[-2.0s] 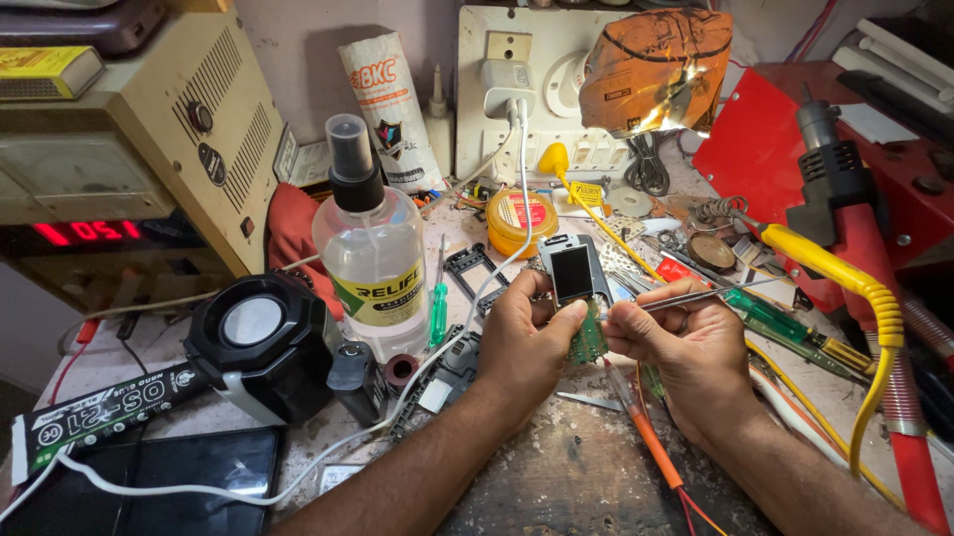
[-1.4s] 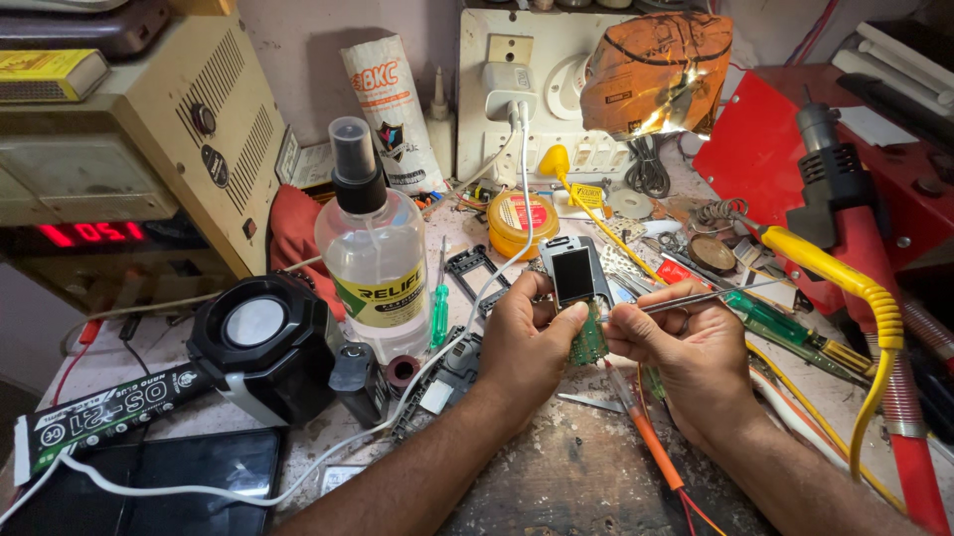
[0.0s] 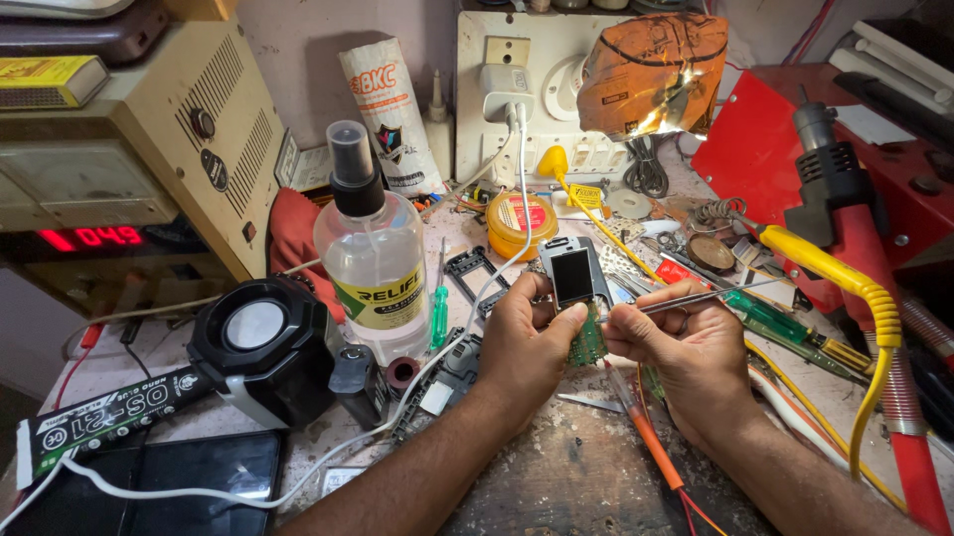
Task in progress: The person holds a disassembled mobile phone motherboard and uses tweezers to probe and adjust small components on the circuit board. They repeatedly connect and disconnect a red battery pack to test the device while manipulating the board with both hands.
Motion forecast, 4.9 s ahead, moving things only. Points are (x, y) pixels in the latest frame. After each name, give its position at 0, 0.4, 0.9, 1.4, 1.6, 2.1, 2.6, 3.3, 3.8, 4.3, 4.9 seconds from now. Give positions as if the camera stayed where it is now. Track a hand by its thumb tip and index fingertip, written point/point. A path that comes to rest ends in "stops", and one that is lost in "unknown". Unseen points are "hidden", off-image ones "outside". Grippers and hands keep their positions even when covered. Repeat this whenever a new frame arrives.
green phone motherboard with screen: (578, 307) (579, 307) (578, 306) (579, 307) (580, 307) (579, 308) (580, 308) (579, 308) (578, 308) (581, 308) (608, 327)
metal tweezers: (680, 301) (680, 301) (680, 301) (681, 301) (682, 300) (681, 301) (681, 301) (682, 300) (681, 301) (690, 298) (680, 258)
left hand: (580, 310)/(572, 291) (580, 310)/(572, 290) (581, 310)/(574, 289) (581, 312)/(573, 291) (582, 311)/(574, 291) (583, 309)/(576, 290) (582, 311)/(574, 289) (582, 311)/(575, 289) (582, 309)/(574, 289) (585, 310)/(578, 290) (609, 330)/(605, 311)
right hand: (627, 313)/(636, 307) (626, 313)/(635, 308) (626, 313)/(635, 309) (626, 314)/(634, 311) (627, 313)/(635, 310) (626, 313)/(635, 309) (626, 313)/(635, 312) (626, 314)/(635, 310) (625, 315)/(634, 309) (628, 310)/(638, 309) (650, 296)/(624, 260)

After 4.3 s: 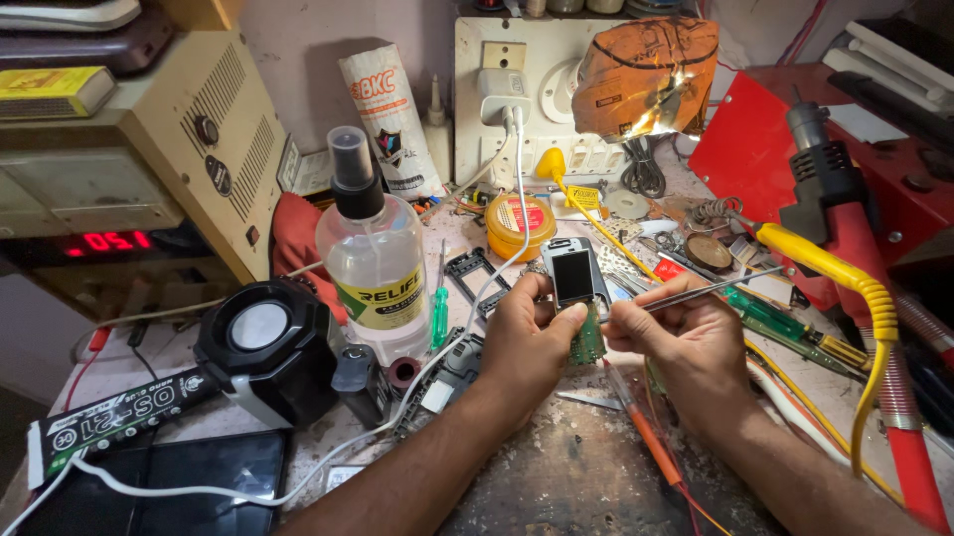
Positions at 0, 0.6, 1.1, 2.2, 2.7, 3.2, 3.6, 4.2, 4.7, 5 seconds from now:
green phone motherboard with screen: (578, 307) (605, 325) (611, 254) (645, 187) stops
metal tweezers: (686, 295) (675, 256) (691, 185) (741, 134) (727, 141) (732, 137) (730, 140) stops
left hand: (582, 308)/(575, 289) (607, 328)/(602, 309) (618, 255)/(612, 236) (649, 182)/(640, 181) (645, 188)/(642, 183) (647, 180)/(636, 178) (648, 180)/(640, 174) (652, 182)/(644, 171) (649, 183)/(640, 177) (648, 187)/(641, 179)
right hand: (624, 307)/(635, 307) (646, 294)/(620, 259) (646, 216)/(627, 202) (670, 162)/(672, 149) (664, 168)/(662, 155) (666, 163)/(665, 156) (666, 166)/(663, 158) (668, 165)/(663, 159) stops

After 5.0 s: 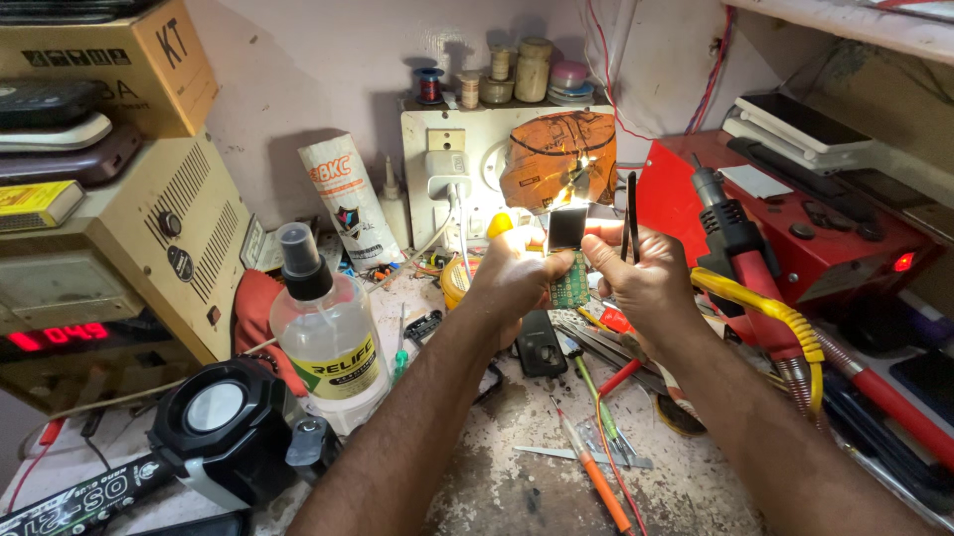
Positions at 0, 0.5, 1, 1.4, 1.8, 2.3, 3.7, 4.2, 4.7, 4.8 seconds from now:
green phone motherboard with screen: (568, 258) (568, 265) (561, 319) (546, 360) (542, 381) (530, 377) (533, 366) (552, 381) (547, 382) (535, 374)
metal tweezers: (630, 220) (630, 227) (611, 269) (581, 289) (557, 320) (630, 286) (654, 335) (627, 329) (640, 317) (671, 306)
red phone battery: hidden hidden hidden hidden hidden hidden hidden hidden (584, 388) (604, 361)
left hand: (571, 257)/(566, 250) (573, 263)/(572, 255) (565, 317)/(555, 303) (554, 359)/(546, 341) (543, 386)/(546, 365) (533, 380)/(530, 361) (536, 365)/(535, 344) (554, 379)/(563, 357) (548, 379)/(557, 355) (537, 375)/(543, 349)
right hand: (584, 242)/(578, 236) (585, 253)/(580, 245) (557, 316)/(564, 280) (550, 302)/(546, 310) (524, 359)/(531, 333) (631, 247)/(575, 289) (617, 368)/(595, 351) (583, 387)/(571, 357) (593, 373)/(588, 356) (616, 358)/(603, 335)

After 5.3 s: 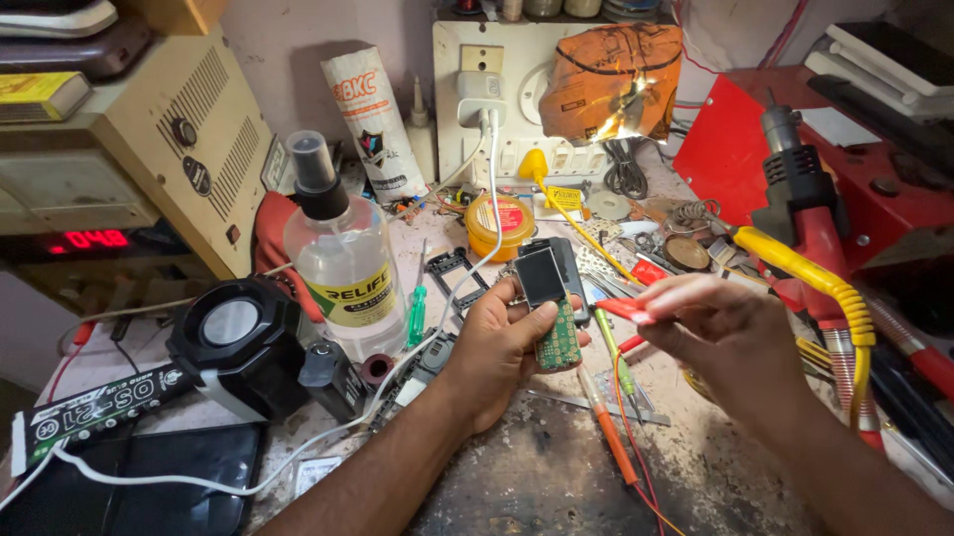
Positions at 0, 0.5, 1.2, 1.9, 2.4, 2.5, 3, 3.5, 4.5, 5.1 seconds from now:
green phone motherboard with screen: (549, 310) (553, 308) (557, 323) (564, 332) (541, 315) (532, 311) (530, 317) (538, 324) (526, 328) (530, 309)
metal tweezers: (722, 304) (726, 368) (688, 271) (676, 293) (652, 290) (634, 304) (650, 290) (639, 306) (638, 302) (682, 286)
red phone battery: (626, 310) (624, 328) (611, 319) (637, 330) (655, 355) (599, 367) stops
left hand: (553, 308)/(558, 284) (555, 308)/(559, 283) (577, 315)/(578, 305) (561, 298)/(599, 301) (521, 272)/(564, 272) (511, 268)/(548, 267) (520, 284)/(567, 266) (527, 287)/(576, 267) (512, 301)/(531, 284) (554, 314)/(549, 298)
right hand: (645, 328)/(648, 312) (644, 340)/(659, 329) (633, 317)/(623, 308) (653, 332)/(651, 316) (646, 312)/(645, 307) (634, 327)/(634, 316) (649, 312)/(644, 308) (632, 323)/(641, 308) (636, 320)/(645, 322) (669, 299)/(638, 318)

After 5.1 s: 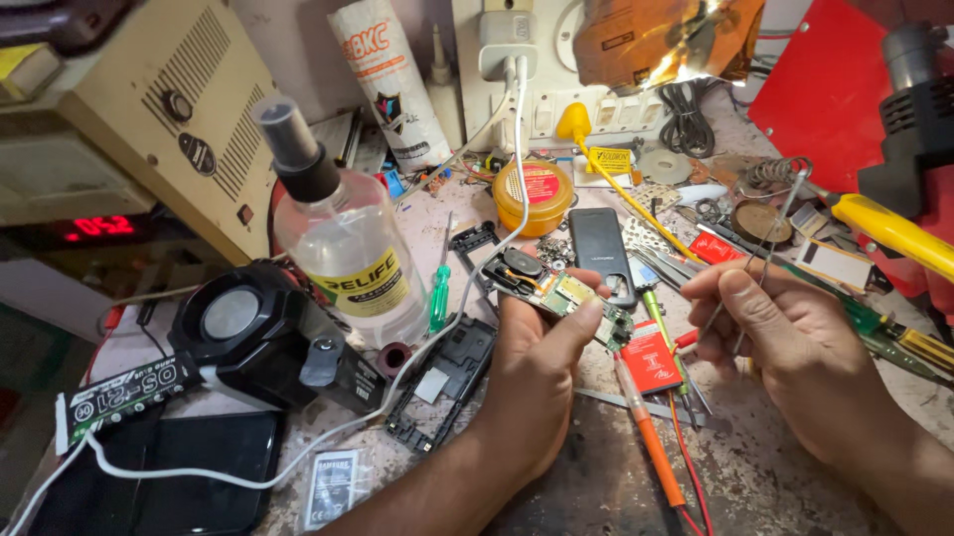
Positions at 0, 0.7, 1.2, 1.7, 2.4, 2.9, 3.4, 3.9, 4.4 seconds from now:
green phone motherboard with screen: (560, 296) (532, 332) (531, 335) stops
metal tweezers: (757, 268) (764, 307) (745, 328) (743, 345) stops
left hand: (589, 304)/(585, 283) (571, 357)/(525, 307) (574, 357)/(524, 308) (582, 362)/(530, 312) stops
right hand: (738, 283)/(697, 305) (701, 329)/(710, 299) (687, 340)/(697, 300) (683, 344)/(689, 316) (683, 345)/(689, 318) stops

